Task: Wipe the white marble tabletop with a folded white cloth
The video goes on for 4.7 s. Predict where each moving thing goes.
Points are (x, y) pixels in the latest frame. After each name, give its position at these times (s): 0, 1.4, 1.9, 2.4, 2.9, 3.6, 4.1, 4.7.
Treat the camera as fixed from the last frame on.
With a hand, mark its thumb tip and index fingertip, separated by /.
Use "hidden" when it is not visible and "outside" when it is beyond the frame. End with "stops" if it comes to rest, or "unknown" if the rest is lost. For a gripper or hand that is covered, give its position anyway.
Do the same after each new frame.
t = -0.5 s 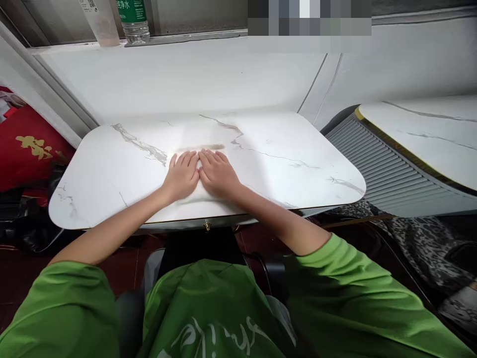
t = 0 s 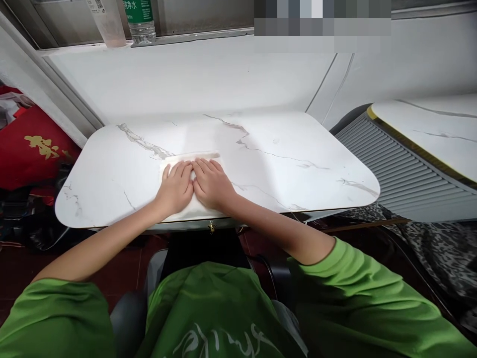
folded white cloth: (192, 185) (180, 128) (176, 158) (164, 196) (158, 167) (160, 131) (160, 136) (138, 189)
left hand: (189, 181)/(194, 167) (176, 125)/(182, 119) (171, 155)/(178, 145) (159, 194)/(166, 179) (153, 164)/(161, 155) (156, 128)/(162, 122) (156, 132)/(163, 126) (135, 186)/(143, 174)
right hand: (196, 178)/(192, 163) (183, 122)/(180, 120) (177, 153)/(176, 141) (162, 194)/(162, 174) (157, 162)/(155, 150) (161, 125)/(159, 122) (160, 131)/(159, 123) (136, 187)/(140, 167)

